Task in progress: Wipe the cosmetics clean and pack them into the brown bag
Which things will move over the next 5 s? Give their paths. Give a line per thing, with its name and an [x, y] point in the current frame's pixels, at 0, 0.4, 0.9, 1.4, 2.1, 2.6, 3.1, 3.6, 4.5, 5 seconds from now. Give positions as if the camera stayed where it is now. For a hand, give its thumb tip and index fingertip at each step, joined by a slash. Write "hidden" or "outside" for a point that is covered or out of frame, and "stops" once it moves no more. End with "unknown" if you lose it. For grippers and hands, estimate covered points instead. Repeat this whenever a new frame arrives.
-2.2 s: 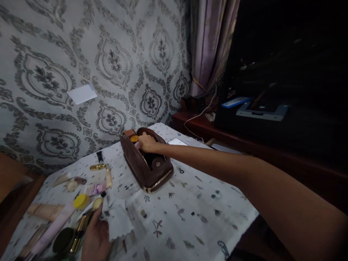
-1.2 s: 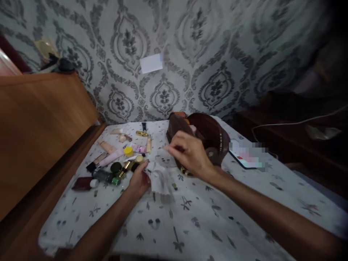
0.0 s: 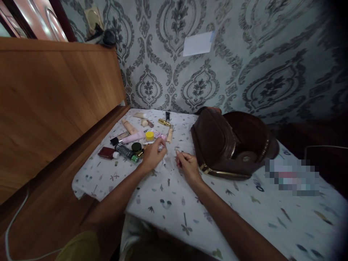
white wipe: [158, 161] [150, 152] [149, 150] [134, 155] [133, 161] [140, 154] [159, 159] [167, 159] [172, 156] [166, 161]
small bottle with yellow cap: [150, 136] [150, 136] [150, 136] [150, 136] [150, 136] [150, 135] [164, 145] [173, 154] [173, 158] [173, 155]
left hand: [164, 148]/[165, 146] [155, 137]/[148, 134] [156, 136]/[149, 135] [140, 141]/[137, 139] [141, 149]/[138, 142] [156, 137]/[148, 135] [171, 148]/[165, 141] [167, 138]/[165, 139] [173, 145]/[174, 150] [171, 145]/[174, 151]
right hand: [176, 150]/[178, 163] [175, 151]/[177, 163] [177, 150]/[177, 164] [177, 150]/[179, 164] [176, 151]/[178, 164] [175, 151]/[177, 164] [170, 161]/[173, 144] [169, 159]/[172, 152] [169, 161]/[171, 156] [170, 160]/[172, 149]

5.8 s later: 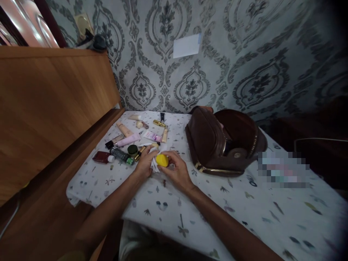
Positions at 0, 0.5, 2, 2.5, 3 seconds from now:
small bottle with yellow cap: [162, 160] [165, 154] hidden [184, 173] [184, 171]
right hand: [158, 164]/[160, 155] [162, 160]/[168, 151] unknown

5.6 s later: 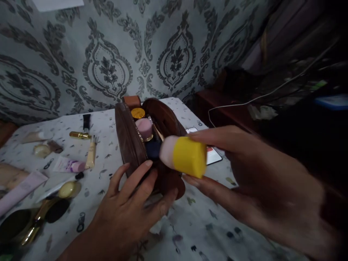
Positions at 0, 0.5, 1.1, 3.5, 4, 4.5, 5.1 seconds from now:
small bottle with yellow cap: [184, 155] [165, 155] [164, 163] hidden hidden [161, 166] [161, 166]
left hand: [157, 199]/[174, 190] [157, 204]/[171, 190] [161, 205]/[171, 191] [155, 203]/[170, 192] [155, 201]/[171, 191] [154, 202]/[171, 192] [141, 226]/[165, 207]
right hand: [188, 170]/[179, 142] [166, 157]/[166, 154] [164, 161]/[169, 163] [158, 164]/[165, 159] [153, 163]/[158, 159] [156, 148]/[163, 152] [168, 170]/[178, 177]

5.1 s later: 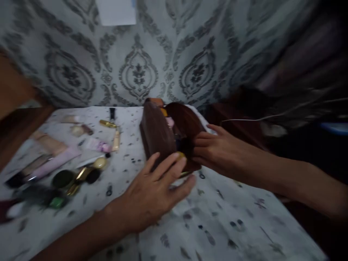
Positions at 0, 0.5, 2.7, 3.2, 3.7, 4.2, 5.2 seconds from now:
white wipe: [182, 208] [126, 222] [106, 228] [93, 237] [103, 232] [89, 228] [129, 227]
dark green bottle with green cap: [41, 196] [41, 196] [127, 195] [120, 188] [113, 195] [115, 191] outside
left hand: [173, 188]/[193, 177] [105, 221]/[124, 194] [104, 196]/[115, 181] [105, 198]/[109, 184] [97, 217]/[97, 195] [41, 211]/[78, 198] [115, 213]/[117, 208]
right hand: [192, 157]/[199, 164] [160, 217]/[154, 206] [137, 187]/[133, 183] [141, 179]/[135, 171] [136, 190]/[131, 177] [131, 192]/[131, 184] [109, 244]/[110, 225]

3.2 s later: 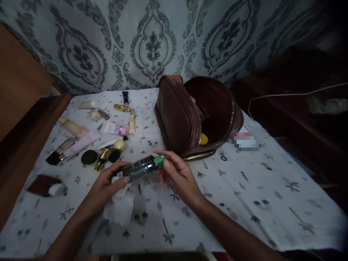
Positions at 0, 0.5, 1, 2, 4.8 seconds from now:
white wipe: [120, 205] [128, 203] [116, 200] [150, 202] hidden
dark green bottle with green cap: [140, 168] [134, 175] [135, 174] outside [118, 167]
left hand: [128, 175]/[130, 164] [125, 190]/[122, 173] [81, 182]/[107, 174] [143, 187]/[143, 184] unknown
right hand: [163, 159]/[155, 152] [160, 169]/[152, 157] [155, 170]/[152, 164] [138, 211]/[135, 197] [136, 169]/[129, 156]

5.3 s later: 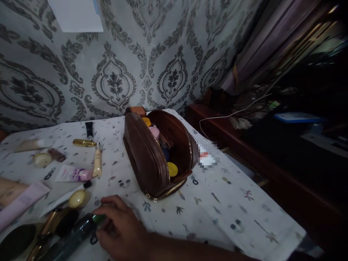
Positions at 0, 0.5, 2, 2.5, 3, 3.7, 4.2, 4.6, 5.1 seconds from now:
dark green bottle with green cap: [73, 238] hidden outside stops
right hand: [96, 239]/[88, 216] outside/[80, 238] [111, 247]/[113, 230] [108, 255]/[116, 229] outside outside outside outside/[87, 248] outside/[91, 251]

